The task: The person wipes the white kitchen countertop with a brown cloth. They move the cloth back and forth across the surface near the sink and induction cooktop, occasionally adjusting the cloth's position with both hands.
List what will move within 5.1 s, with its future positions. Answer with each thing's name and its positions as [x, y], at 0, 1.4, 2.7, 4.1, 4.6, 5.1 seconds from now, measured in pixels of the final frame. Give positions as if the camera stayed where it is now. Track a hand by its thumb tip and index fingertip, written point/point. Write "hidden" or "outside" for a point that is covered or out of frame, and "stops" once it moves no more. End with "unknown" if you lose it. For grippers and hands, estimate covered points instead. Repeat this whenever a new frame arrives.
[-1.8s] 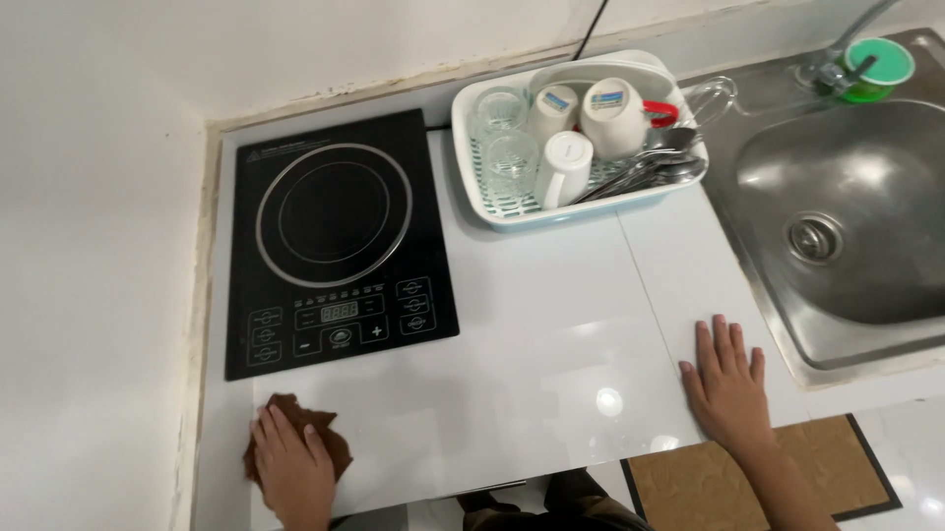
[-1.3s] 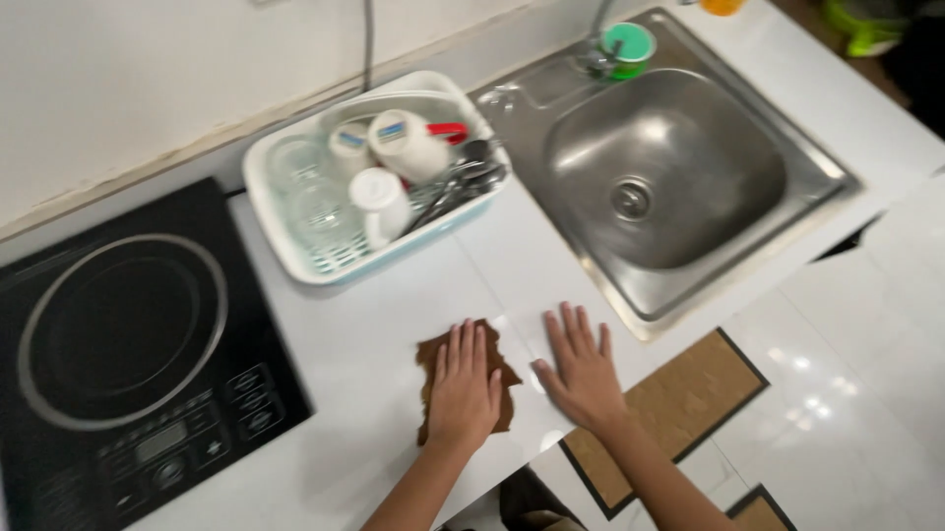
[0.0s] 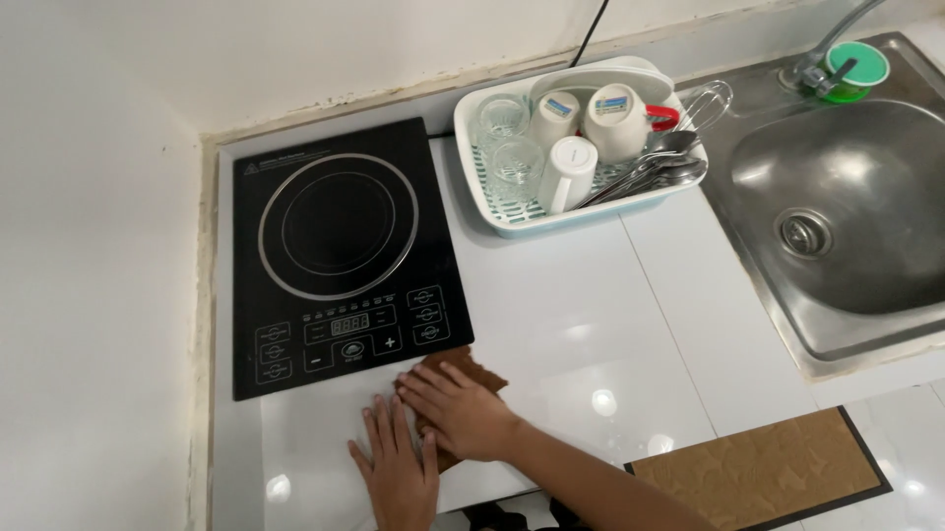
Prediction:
brown cloth: [450, 404] [614, 265] [706, 327] [407, 426] [680, 375] [362, 475]
left hand: [428, 434]/[394, 399] [527, 344]/[495, 312] [343, 470]/[324, 435] [327, 488]/[292, 453] [328, 482]/[300, 448] [320, 490]/[305, 454]
right hand: [429, 427]/[406, 387] [580, 274]/[565, 244] [671, 321]/[671, 282] [372, 451]/[355, 407] [647, 355]/[673, 322] [331, 528]/[311, 478]

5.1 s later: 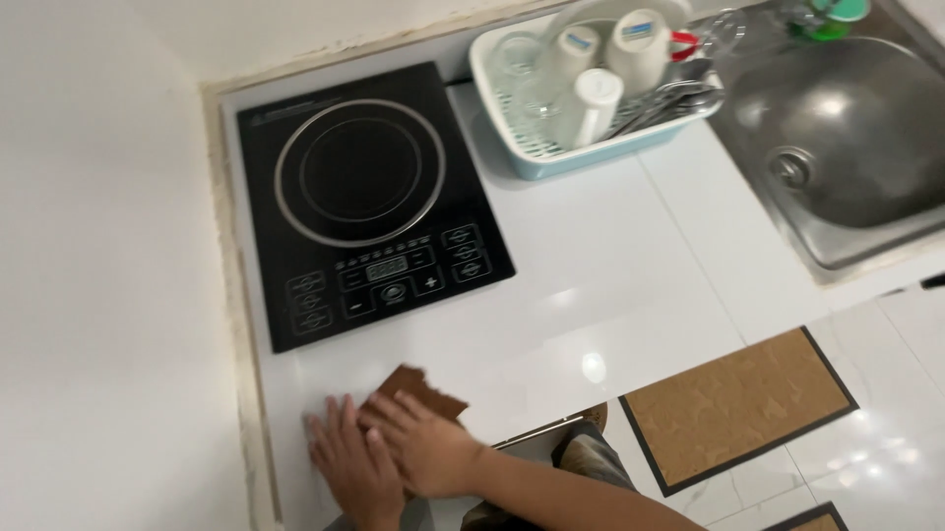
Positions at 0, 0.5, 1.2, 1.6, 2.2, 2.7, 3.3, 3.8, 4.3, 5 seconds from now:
brown cloth: [411, 413] [623, 344] [886, 266] outside [738, 302] [801, 250] [572, 311] [765, 283] [538, 299] [745, 271]
left hand: [371, 431]/[347, 399] [550, 384]/[533, 341] [741, 313]/[737, 262] [734, 315]/[731, 264] [727, 296]/[722, 257] [565, 326]/[548, 288] [582, 330]/[562, 288] [791, 299]/[814, 275] [566, 304]/[543, 275] [779, 302]/[779, 267]
right hand: [388, 465]/[359, 421] [587, 353]/[576, 311] [853, 264]/[842, 233] outside [707, 331]/[685, 294] [765, 233]/[790, 204] [613, 294]/[596, 257] [796, 249]/[779, 223] [780, 264]/[778, 228] [778, 270]/[777, 235]

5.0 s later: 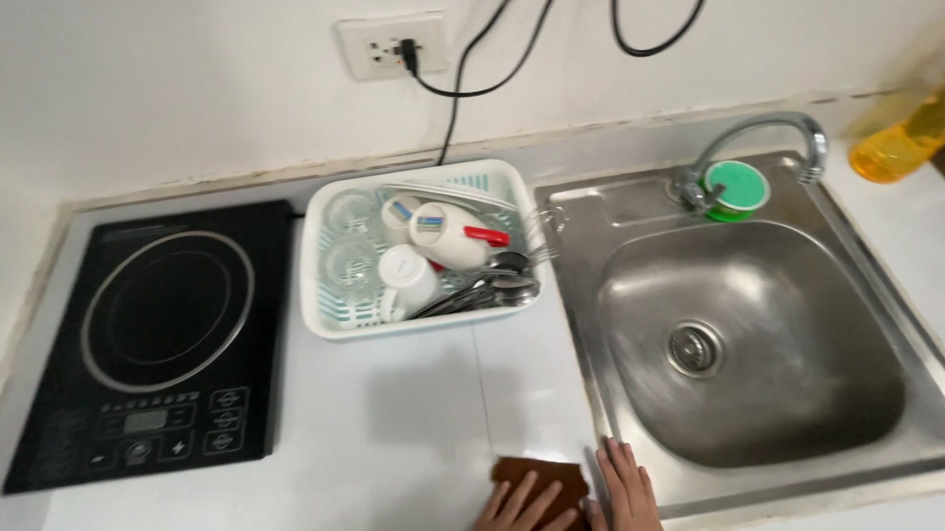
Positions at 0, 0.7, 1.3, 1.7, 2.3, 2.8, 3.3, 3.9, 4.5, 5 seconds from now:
brown cloth: [539, 496] [572, 463] [448, 434] [576, 508] [544, 370] [537, 420] outside [472, 446] [473, 402] outside
left hand: outside/[574, 501] [601, 502]/[604, 453] [477, 463]/[474, 424] outside/[589, 515] [425, 490]/[405, 445] [427, 489]/[404, 446] [429, 489]/[403, 446] [423, 488]/[399, 446] [427, 485]/[391, 446] [456, 523]/[452, 473]
right hand: [590, 497]/[598, 453] [606, 481]/[599, 446] [597, 494]/[586, 459] [583, 512]/[571, 467] [512, 388]/[494, 355] [510, 454]/[497, 414] outside [465, 481]/[443, 439] [453, 433]/[442, 384] [513, 459]/[496, 424]

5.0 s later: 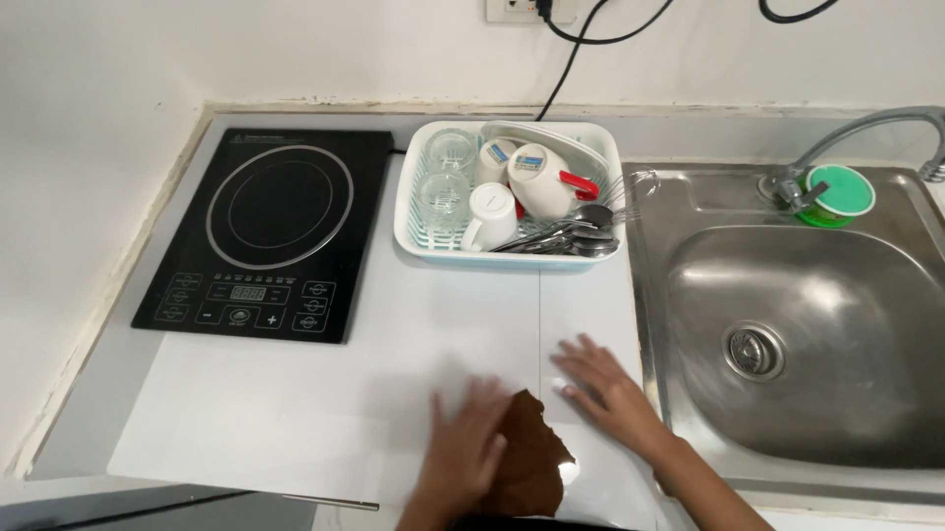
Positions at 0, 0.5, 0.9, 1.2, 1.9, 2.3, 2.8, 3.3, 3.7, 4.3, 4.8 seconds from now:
brown cloth: [520, 457] [414, 356] [540, 421] [419, 379] [428, 361] [540, 377] [426, 333] [515, 367] [544, 364] [483, 315] [482, 356]
left hand: [501, 434]/[504, 391] [446, 360]/[463, 332] [569, 423]/[570, 385] [458, 391]/[471, 359] [475, 374]/[442, 325] [575, 380]/[554, 327] [468, 333]/[428, 296] [548, 385]/[536, 329] [576, 369]/[570, 331] [512, 312]/[483, 285] [514, 368]/[505, 323]
right hand: [563, 392]/[552, 358] [572, 382]/[570, 337] [574, 382]/[571, 339] [573, 379]/[571, 338] [576, 379]/[574, 337] [578, 375]/[572, 335] [584, 373]/[576, 335] [582, 375]/[574, 337] [590, 378]/[584, 336] [598, 374]/[601, 322] [603, 374]/[605, 320]

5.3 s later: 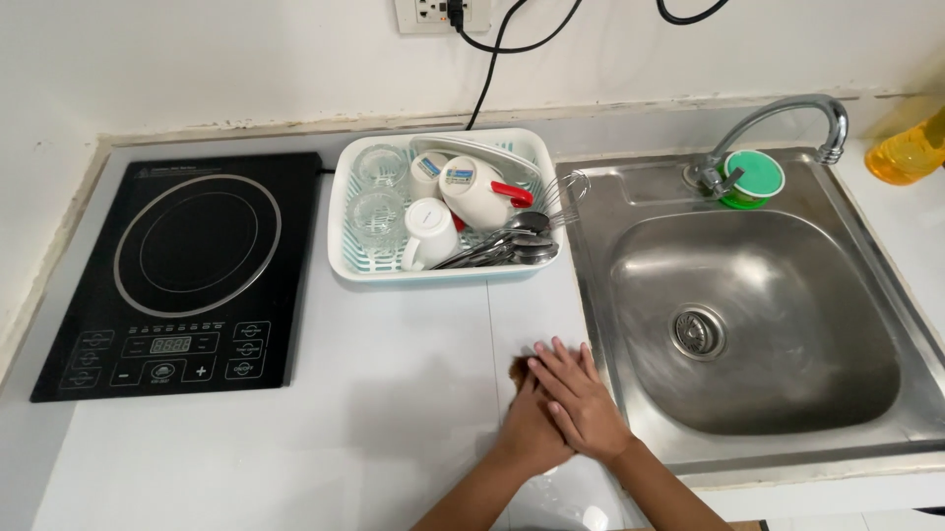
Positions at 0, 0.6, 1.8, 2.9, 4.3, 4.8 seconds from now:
brown cloth: [539, 389] [536, 409] [488, 462] [544, 325] [537, 337] [523, 476]
left hand: [584, 403]/[590, 354] [433, 428]/[408, 384] [433, 427]/[406, 384] [434, 424]/[407, 381] [431, 424]/[405, 384] [425, 428]/[402, 388]
right hand: [549, 399]/[532, 359] [526, 426]/[507, 376] [477, 499]/[449, 447] [524, 328]/[530, 287] [522, 346]/[510, 306] [513, 520]/[482, 470]

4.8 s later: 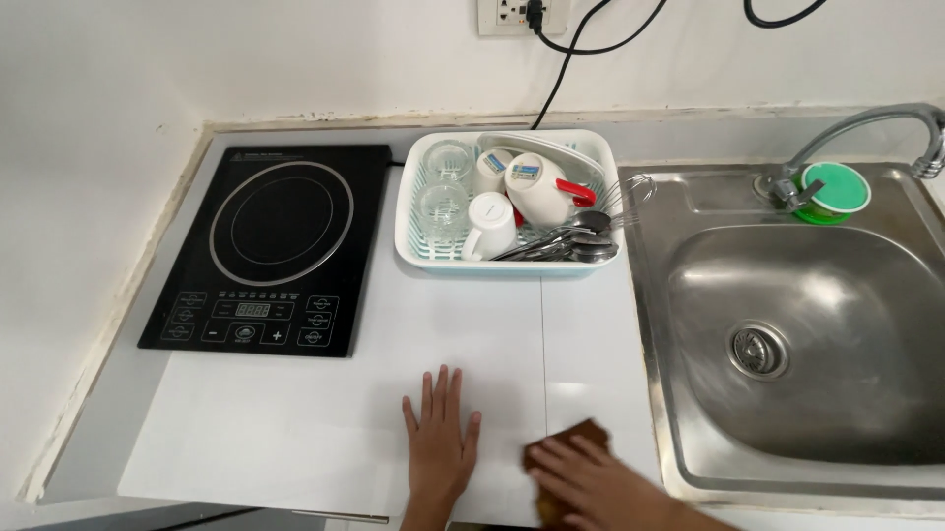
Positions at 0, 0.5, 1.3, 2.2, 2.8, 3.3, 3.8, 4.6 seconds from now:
brown cloth: [569, 472] [511, 368] [458, 359] [549, 381] [435, 371] [548, 458] [560, 387] [464, 380]
left hand: [475, 413]/[456, 373] [467, 412]/[458, 374] [486, 354]/[477, 315] [567, 377]/[574, 344] [468, 367]/[457, 330] [587, 480]/[602, 432] [589, 388]/[585, 350] [494, 384]/[491, 346]
right hand: [555, 513]/[528, 461] [492, 377]/[495, 335] [623, 425]/[610, 385] [661, 412]/[653, 370] [656, 407]/[640, 368] [651, 407]/[638, 368] [646, 397]/[638, 362] [611, 455]/[637, 417]

